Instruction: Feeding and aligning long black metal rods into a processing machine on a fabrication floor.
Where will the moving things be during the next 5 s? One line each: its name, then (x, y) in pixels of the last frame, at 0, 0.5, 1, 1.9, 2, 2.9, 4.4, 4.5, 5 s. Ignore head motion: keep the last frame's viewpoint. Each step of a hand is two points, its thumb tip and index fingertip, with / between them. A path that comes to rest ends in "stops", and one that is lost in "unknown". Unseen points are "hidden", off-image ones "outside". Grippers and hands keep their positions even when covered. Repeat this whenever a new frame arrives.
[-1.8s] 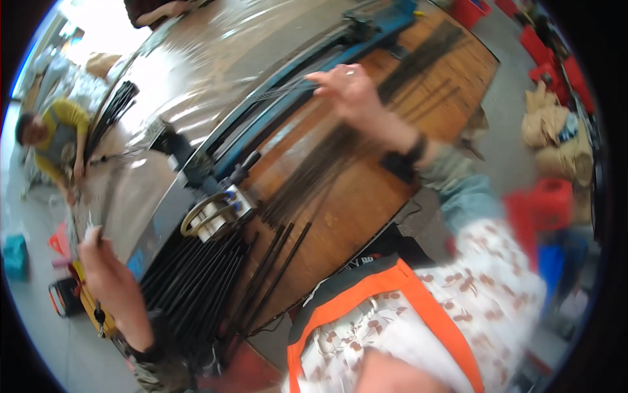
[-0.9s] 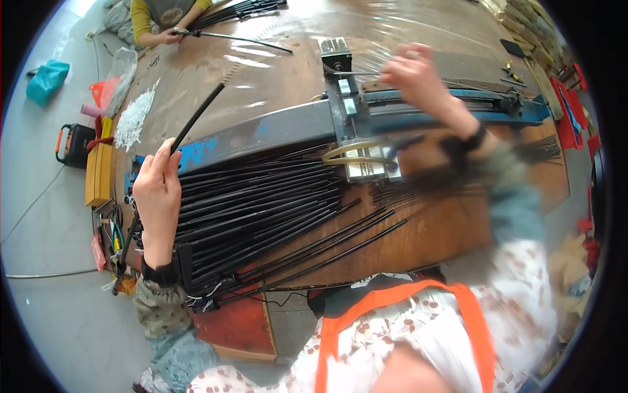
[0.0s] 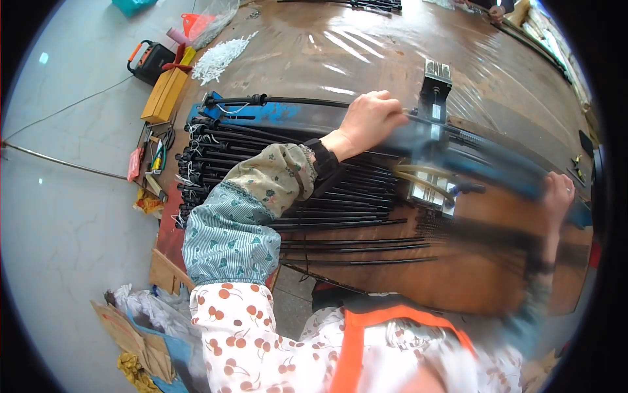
black rod with end fitting: (334, 103) (324, 106) (343, 82) (304, 27) stops
black rod with end fitting: hidden hidden hidden (464, 167) (470, 160) (225, 16) (281, 62) (321, 49) (305, 67)
long thin coil spring: hidden hidden hidden (547, 213) (537, 212) (513, 67) (495, 128) (515, 131) (507, 132)
black valve lever: (472, 189) (472, 189) (480, 181) (474, 164) stops
left hand: (405, 118)/(396, 115) (397, 113)/(386, 112) (404, 104)/(398, 101) (427, 160)/(451, 149) (432, 148)/(456, 137) (234, 20)/(239, 7) (328, 77)/(329, 69) (393, 77)/(384, 72) (395, 90)/(387, 88)
right hand: (550, 179)/(551, 176) (495, 197)/(497, 182) (475, 194)/(482, 188) (509, 194)/(516, 192) (520, 197)/(525, 191) (511, 140)/(512, 127) (554, 152)/(552, 147) (564, 163)/(563, 160) (558, 160)/(560, 161)

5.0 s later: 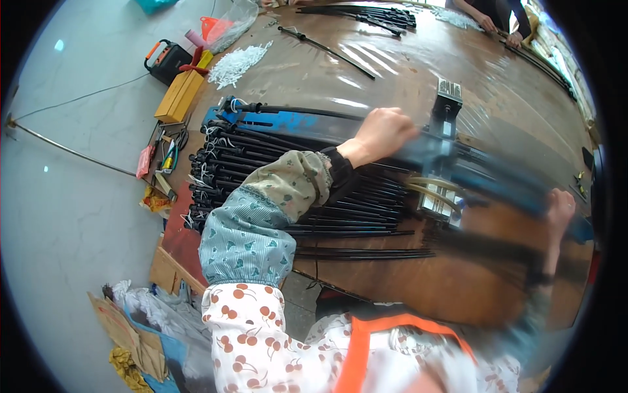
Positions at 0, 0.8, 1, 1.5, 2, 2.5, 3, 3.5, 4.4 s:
black rod with end fitting: (343, 116) (391, 128) (393, 124) (379, 94) (379, 94) (379, 94) (379, 94) hidden hidden
black rod with end fitting: hidden hidden hidden hidden (328, 182) (375, 218) (423, 141) (432, 139) (416, 128)
long thin coil spring: hidden hidden hidden hidden hidden (502, 264) (518, 208) (525, 214) (496, 199)
black valve lever: (476, 201) (476, 201) (470, 197) (436, 191) stops
left hand: (414, 133)/(407, 130) (408, 131)/(396, 129) (407, 126)/(397, 125) (358, 117)/(360, 115) (364, 198)/(360, 193) (400, 233)/(404, 227) (420, 147)/(453, 146) (452, 159)/(469, 156) (418, 136)/(444, 135)
right hand: (554, 194)/(556, 194) (480, 211)/(483, 197) (476, 206)/(479, 197) (454, 252)/(462, 246) (434, 245)/(434, 237) (441, 249)/(444, 239) (509, 217)/(527, 202) (528, 227)/(541, 220) (497, 215)/(490, 205)

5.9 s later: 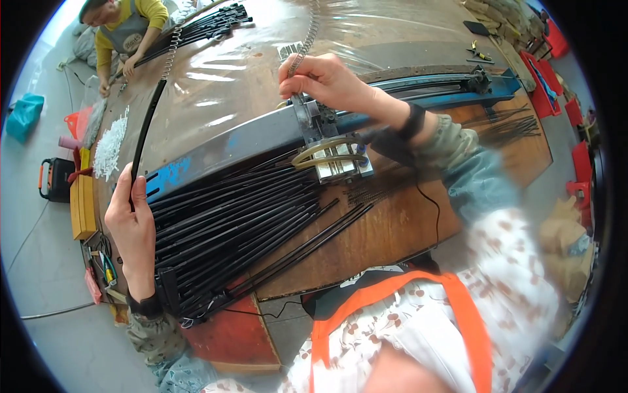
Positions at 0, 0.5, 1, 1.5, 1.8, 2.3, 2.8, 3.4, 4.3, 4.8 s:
black rod with end fitting: (132, 182) (135, 179) (220, 133) (221, 142) (218, 144) (232, 129) (201, 114) stops
black rod with end fitting: hidden hidden hidden hidden hidden hidden hidden (239, 196) (311, 184) (337, 100)
long thin coil spring: (312, 25) (329, 49) (389, 82) (386, 89) hidden hidden hidden hidden hidden hidden
long thin coil spring: hidden hidden hidden hidden hidden hidden hidden (419, 159) (436, 149) (449, 120)
left hand: (137, 179)/(129, 165) (142, 178)/(138, 160) (276, 113)/(263, 115) (270, 118)/(262, 124) (272, 116)/(261, 121) (269, 114)/(259, 119) (250, 175)/(242, 178) (261, 195)/(257, 193) (320, 187)/(328, 170) (349, 110)/(368, 100)
right hand: (284, 82)/(282, 82) (394, 75)/(391, 73) (452, 77)/(452, 76) (445, 95)/(438, 82) (411, 128)/(407, 115) (380, 135)/(376, 129) (392, 164)/(374, 154) (384, 174)/(373, 170) (390, 170)/(391, 151) (403, 124)/(418, 91)

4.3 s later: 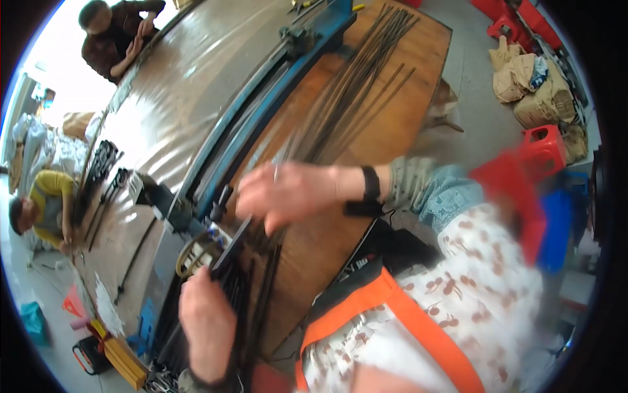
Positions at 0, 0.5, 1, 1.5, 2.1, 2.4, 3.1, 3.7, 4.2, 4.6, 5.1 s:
black rod with end fitting: (201, 290) (163, 213) (146, 253) (125, 283) (123, 350) (127, 334) (147, 279) (150, 266) (150, 267) (132, 285) (125, 245)
long thin coil spring: (294, 147) (284, 107) (253, 137) (182, 144) (109, 181) (145, 210) (234, 109) hidden hidden hidden hidden
long thin coil spring: hidden hidden hidden hidden hidden hidden hidden hidden hidden (311, 188) (298, 149)
left hand: (212, 284)/(206, 268) (183, 204)/(189, 180) (151, 255)/(150, 227) (129, 282)/(124, 262) (125, 350)/(116, 344) (128, 328)/(120, 322) (163, 232)/(163, 236) (160, 235)/(159, 241) (156, 238)/(155, 244) (153, 276)/(144, 273) (225, 301)/(215, 278)
right hand: (266, 211)/(245, 202) (239, 163)/(215, 128) (236, 165)/(229, 154) (222, 147)/(201, 134) (158, 236)/(159, 228) (196, 140)/(193, 139) (279, 48)/(277, 46) (259, 140)/(246, 134) (235, 186)/(221, 182) (295, 252)/(286, 252) (281, 178)/(281, 174)

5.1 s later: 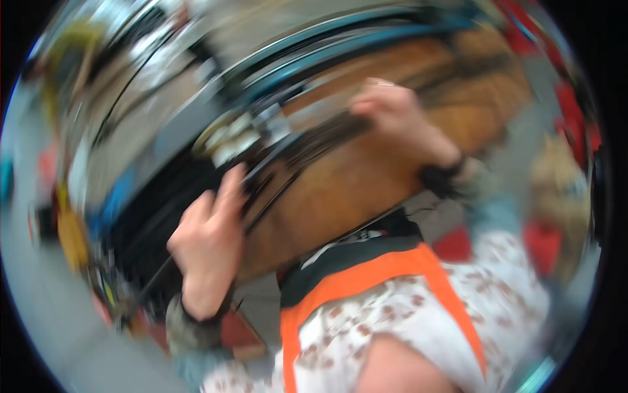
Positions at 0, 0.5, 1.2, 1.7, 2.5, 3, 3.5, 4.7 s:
black rod with end fitting: (211, 211) (154, 136) (75, 217) (89, 204) (145, 137) (151, 134) (154, 132) (120, 108)
long thin coil spring: (392, 93) (409, 65) outside (125, 57) (325, 21) hidden hidden hidden
left hand: (231, 201)/(238, 169) (163, 143)/(188, 90) (62, 228)/(56, 219) (74, 213)/(65, 200) (179, 98)/(177, 101) (181, 96)/(179, 102) (177, 96)/(169, 107) (218, 195)/(229, 162)
right hand: (362, 107)/(361, 105) (371, 70)/(372, 40) (161, 68)/(166, 65) (198, 62)/(187, 60) outside (369, 57)/(353, 39) (320, 96)/(308, 87) (328, 129)/(333, 118)

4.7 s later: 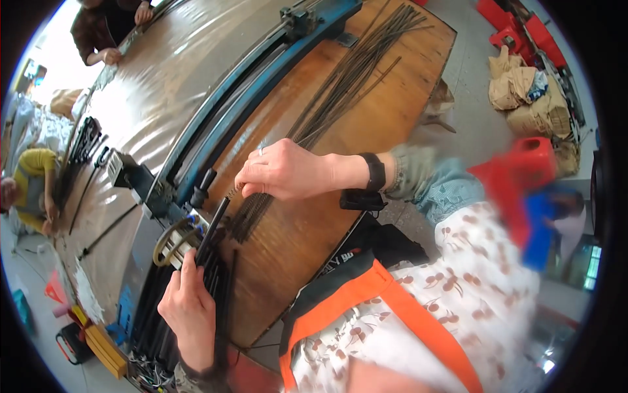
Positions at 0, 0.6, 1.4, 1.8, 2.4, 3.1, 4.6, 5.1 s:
black rod with end fitting: (188, 280) (165, 274) (57, 303) (99, 339) (106, 317) (126, 260) (103, 239) (103, 239)
black rod with end fitting: (234, 317) (234, 317) (234, 317) (234, 317) (234, 317) (234, 317) hidden (248, 331)
long thin coil spring: (314, 128) (311, 119) (130, 92) (81, 146) (139, 178) (228, 86) hidden hidden
left hand: (198, 276)/(193, 251) (177, 265)/(172, 238) (60, 302)/(53, 295) (97, 340)/(89, 335) (106, 315)/(97, 308) (142, 216)/(139, 221) (197, 279)/(189, 279) (260, 298)/(251, 296)
right hand: (249, 196)/(248, 186) (236, 189)/(240, 182) (252, 96)/(241, 91) (119, 206)/(121, 201) (195, 105)/(188, 110) (283, 28)/(280, 26) (278, 229)/(269, 229) (273, 251)/(257, 250)

